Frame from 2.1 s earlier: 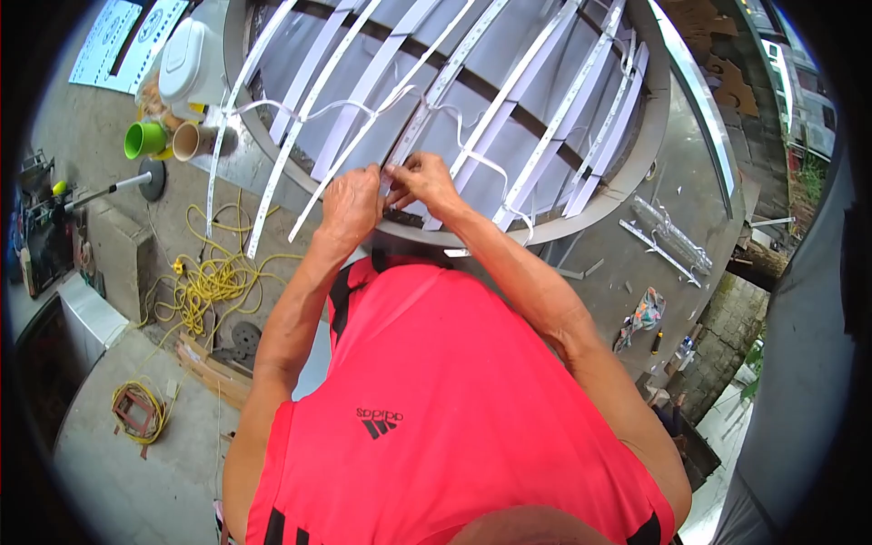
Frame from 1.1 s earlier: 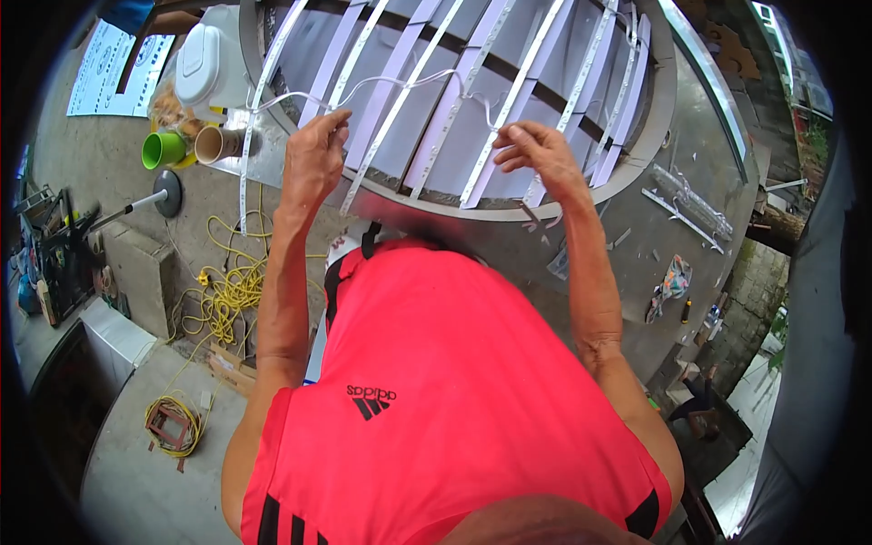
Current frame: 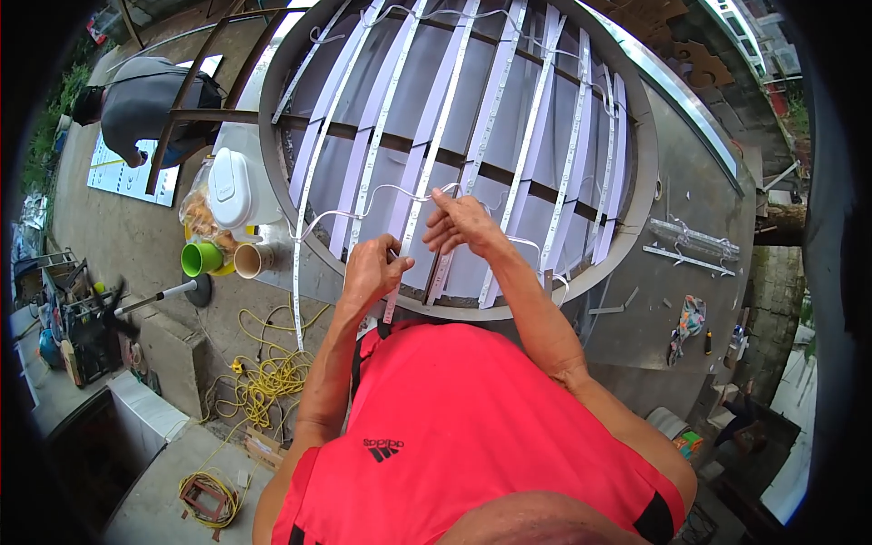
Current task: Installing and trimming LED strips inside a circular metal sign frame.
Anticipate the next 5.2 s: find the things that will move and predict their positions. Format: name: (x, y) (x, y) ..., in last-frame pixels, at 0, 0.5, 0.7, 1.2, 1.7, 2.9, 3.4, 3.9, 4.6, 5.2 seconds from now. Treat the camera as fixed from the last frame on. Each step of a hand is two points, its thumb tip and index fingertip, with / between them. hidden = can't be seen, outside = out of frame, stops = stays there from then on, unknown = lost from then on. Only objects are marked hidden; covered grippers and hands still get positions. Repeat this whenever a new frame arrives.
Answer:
long white LED strip: (436, 140) (432, 144) (429, 144) (419, 147) (412, 176) (419, 173) (419, 154) (430, 132) (422, 139) (422, 146)
left hand: (409, 261)/(395, 254) (410, 263)/(397, 259) (402, 266)/(389, 260) (398, 257)/(384, 247) (399, 257)/(385, 248) (375, 297)/(373, 305) (359, 296)/(359, 299) (356, 293)/(356, 296) (353, 290)/(354, 294) (362, 294)/(363, 302)
right hand: (438, 191)/(433, 212) (446, 77)/(450, 81) (444, 78)/(449, 79) (444, 69)/(456, 80) (410, 232)/(418, 238) (632, 311)/(631, 312) (598, 315)/(596, 312) (611, 334)/(611, 331) (638, 268)/(639, 264) (645, 177)/(652, 182)

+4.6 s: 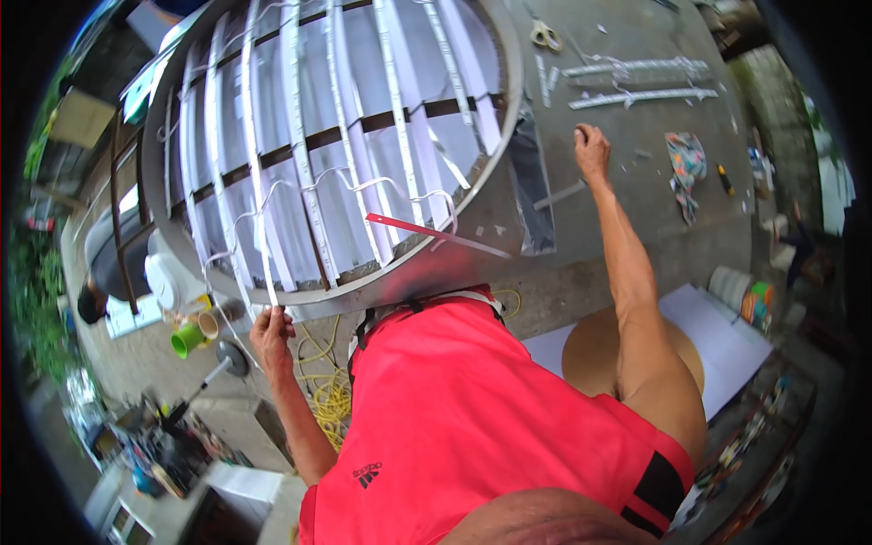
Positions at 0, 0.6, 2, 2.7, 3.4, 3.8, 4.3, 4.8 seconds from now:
long white LED strip: (253, 157) (252, 164) (243, 202) (244, 186) (250, 157) (247, 193) (241, 178) (249, 180)
cream-handled scissors: (542, 34) (542, 32) (291, 283) (298, 298) (302, 280) (293, 289) (288, 283) (296, 278)
right hand: (579, 132)/(579, 127) (542, 37)/(556, 38) (334, 273)/(346, 264) (342, 286)/(366, 282) (344, 283)/(364, 285) (336, 275)/(357, 279) stops

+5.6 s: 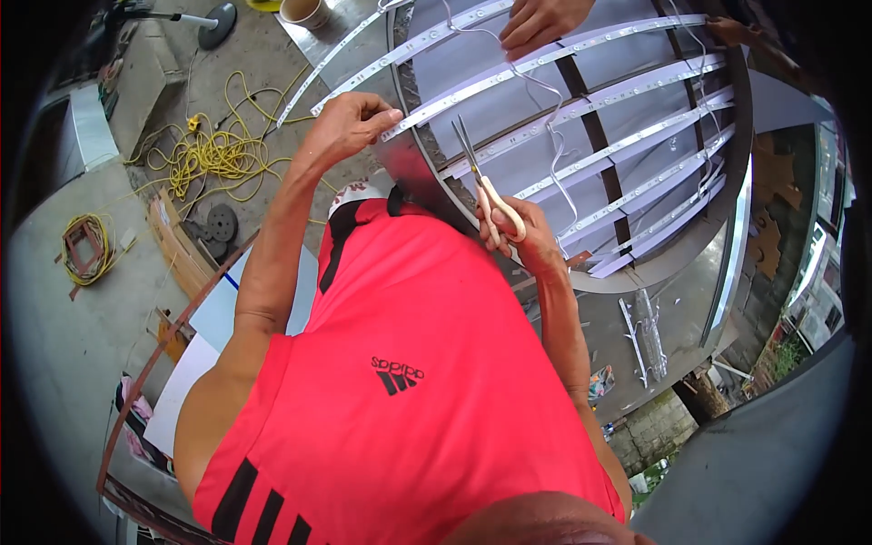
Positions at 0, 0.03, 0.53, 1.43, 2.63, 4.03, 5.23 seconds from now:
long white LED strip: (545, 59) (544, 60) (550, 57) (543, 61) (538, 61) (568, 48) (567, 49)
cream-handled scissors: (481, 181) (479, 180) (462, 160) (453, 158) (445, 158) (701, 182) (666, 18)
left hand: (399, 116)/(389, 123) (400, 119)/(391, 127) (408, 126)/(404, 130) (403, 129)/(398, 130) (404, 114)/(401, 130) (448, 117)/(436, 102) (458, 108)/(462, 89)
right hand: (495, 209)/(483, 217) (492, 209)/(482, 218) (474, 185)/(471, 198) (466, 181)/(462, 194) (457, 181)/(453, 195) (700, 218)/(672, 187) (666, 33)/(679, 21)

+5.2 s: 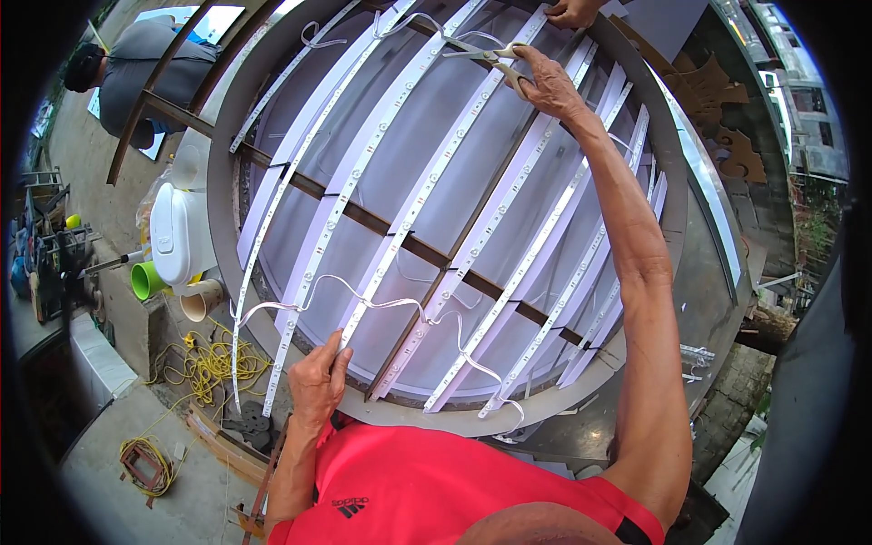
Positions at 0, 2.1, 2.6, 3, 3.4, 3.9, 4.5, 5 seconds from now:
long white LED strip: (413, 207) (379, 314) (379, 295) (372, 275) (377, 271) (383, 291) (365, 327) (365, 327)
cream-handled scissors: (499, 59) hidden (643, 363) (625, 387) (621, 391) (622, 387) stops
left hand: (346, 351)/(340, 332) (329, 321)/(333, 305) (330, 272)/(340, 302) (326, 287)/(337, 306) (335, 300)/(336, 299) (334, 310)/(329, 299) (315, 318)/(317, 296) (311, 316)/(315, 303)

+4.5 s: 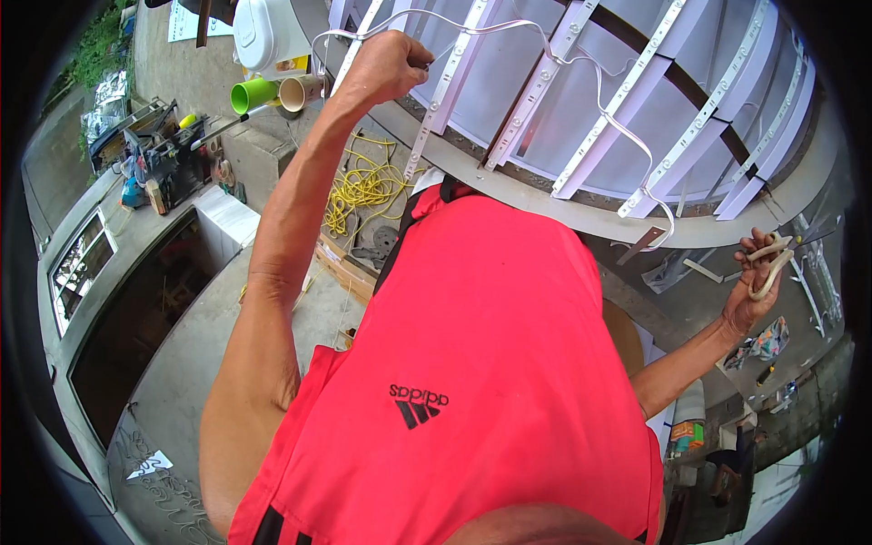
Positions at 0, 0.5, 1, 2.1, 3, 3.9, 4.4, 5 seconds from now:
long white LED strip: (467, 30) (467, 30) (467, 30) (467, 30) (467, 30) outside outside outside
cream-handled scissors: (781, 252) (780, 251) (779, 247) (783, 242) (782, 241) (778, 225) (783, 221) (744, 161)
left hand: (420, 75)/(425, 56) (415, 72)/(422, 61) (424, 76)/(430, 64) (429, 79)/(434, 64) (431, 78)/(437, 66) (462, 104)/(444, 78) (466, 98)/(453, 95) (446, 107)/(428, 85)
right hand: (767, 265)/(768, 234) (765, 265)/(768, 234) (765, 260)/(768, 232) (767, 256)/(768, 227) (765, 255)/(768, 230) (762, 246)/(766, 220) (759, 249)/(766, 213) (715, 201)/(726, 140)

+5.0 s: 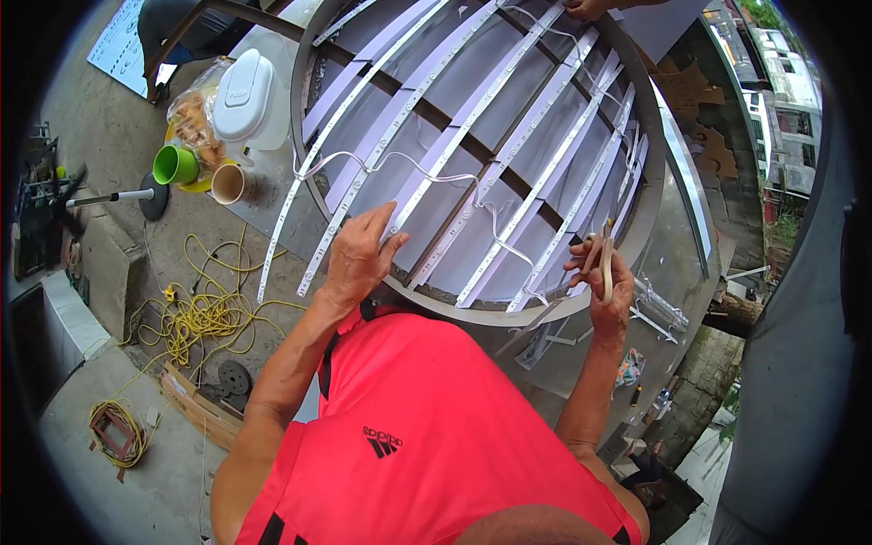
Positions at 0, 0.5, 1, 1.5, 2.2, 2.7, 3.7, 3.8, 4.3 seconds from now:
long white LED strip: (467, 120) (406, 208) (439, 147) (441, 137) (434, 150) (434, 149) (443, 144) stops
cream-handled scissors: (604, 248) (480, 262) (434, 283) (423, 279) (408, 269) (402, 264) (412, 267) (425, 265) (514, 264)
short white LED strip piece: hidden hidden hidden hidden hidden hidden (366, 267) (376, 287) (472, 294)
left hand: (402, 233)/(392, 212) (355, 267)/(344, 261) (357, 262)/(353, 265) (355, 261)/(350, 264) (355, 261)/(354, 263) (357, 260)/(356, 264) (361, 273)/(360, 278) (368, 294)/(367, 299) (462, 296)/(458, 291)
right hand: (593, 271)/(590, 241) (488, 295)/(478, 276) (442, 315)/(442, 305) (437, 304)/(444, 303) (424, 293)/(430, 296) (418, 285)/(423, 288) (425, 292)/(433, 290) (432, 294)/(436, 290) (481, 297)/(488, 273)

